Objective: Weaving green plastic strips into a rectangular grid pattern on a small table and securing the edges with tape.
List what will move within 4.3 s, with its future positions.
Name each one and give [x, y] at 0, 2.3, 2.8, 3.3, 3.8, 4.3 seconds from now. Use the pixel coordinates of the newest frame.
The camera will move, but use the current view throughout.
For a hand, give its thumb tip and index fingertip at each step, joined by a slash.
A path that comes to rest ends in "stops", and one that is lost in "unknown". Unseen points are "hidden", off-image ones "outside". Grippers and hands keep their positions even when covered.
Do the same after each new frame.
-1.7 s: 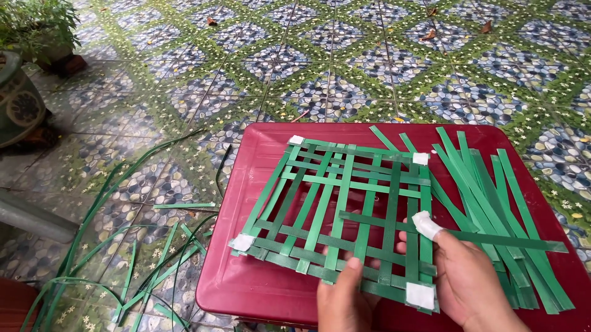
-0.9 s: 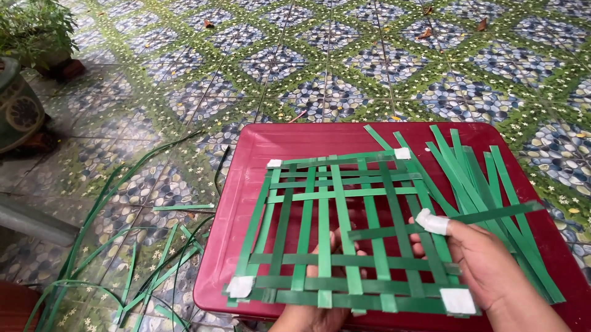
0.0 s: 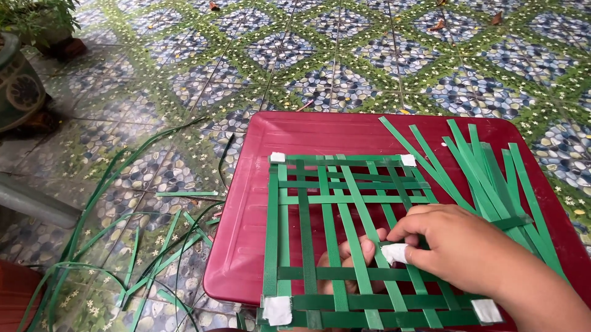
woven green strip grid: [356, 231] [348, 221] stops
dark green plastic strip: [452, 234] [488, 238] stops
white tape piece: [394, 253] [479, 175] [416, 227] [401, 227] [407, 232] [415, 226]
right hand: [408, 248]/[391, 244] [475, 175]/[446, 212] [401, 215]/[420, 252] [394, 226]/[410, 255] [399, 232]/[422, 258] [412, 229]/[424, 197]

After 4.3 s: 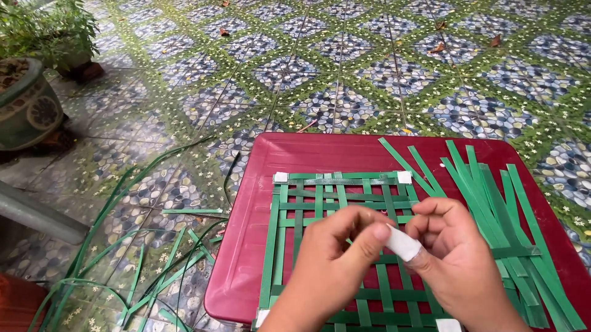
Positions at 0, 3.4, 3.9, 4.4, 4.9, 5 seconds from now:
white tape piece: [402, 243] hidden outside hidden hidden hidden
right hand: [401, 246]/[413, 214] outside outside outside [461, 226]/[451, 218] [459, 241]/[445, 230]

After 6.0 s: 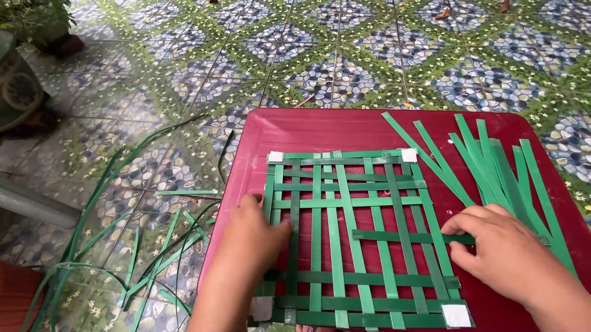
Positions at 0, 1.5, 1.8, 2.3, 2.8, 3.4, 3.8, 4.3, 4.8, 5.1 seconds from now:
woven green strip grid: [351, 231] [354, 216] [356, 218] [356, 218] [360, 219] [360, 220] [361, 219] [364, 220] [369, 221] [361, 217]
dark green plastic strip: [445, 238] [456, 233] [453, 234] [445, 232] [430, 231] [414, 230] [404, 227] [402, 232] [409, 236] [400, 231]
left hand: [285, 223]/[260, 201] [276, 229]/[317, 199] [283, 229]/[320, 189] [278, 229]/[328, 187] [286, 229]/[336, 186] [288, 231]/[337, 188] [288, 229]/[335, 189] [289, 230]/[317, 194] [295, 232]/[333, 194] [286, 227]/[326, 189]
right hand: [457, 245]/[447, 237] [386, 234]/[375, 221] [388, 235]/[369, 225] [387, 236]/[383, 221] [395, 237]/[389, 217] [397, 239]/[387, 206] [397, 240]/[389, 209] [397, 245]/[372, 224] [343, 242]/[343, 223] [334, 238]/[334, 219]

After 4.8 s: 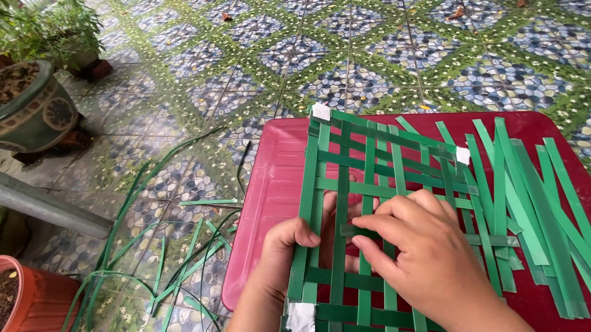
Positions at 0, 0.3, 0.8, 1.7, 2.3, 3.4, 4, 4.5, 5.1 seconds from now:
woven green strip grid: [385, 223] [373, 219] [363, 217] [353, 215] [354, 212] [386, 198] [389, 204] [383, 216] [385, 206]
dark green plastic strip: [425, 236] [413, 231] [404, 230] [392, 224] [385, 222] [392, 212] [392, 214] [383, 221] [385, 217]
left hand: [311, 234]/[347, 196] [302, 229]/[340, 192] [298, 231]/[335, 196] [290, 230]/[315, 206] [288, 225]/[318, 189] [281, 226]/[306, 182] [293, 217]/[306, 207] [291, 222]/[300, 214] [293, 216]/[302, 203]
right hand: [358, 243]/[357, 225] [349, 239]/[348, 221] [343, 237]/[347, 227] [337, 233]/[338, 213] [343, 227]/[338, 207] [505, 192]/[481, 187] [485, 198]/[490, 193] [467, 203]/[464, 200] [474, 203]/[499, 199]

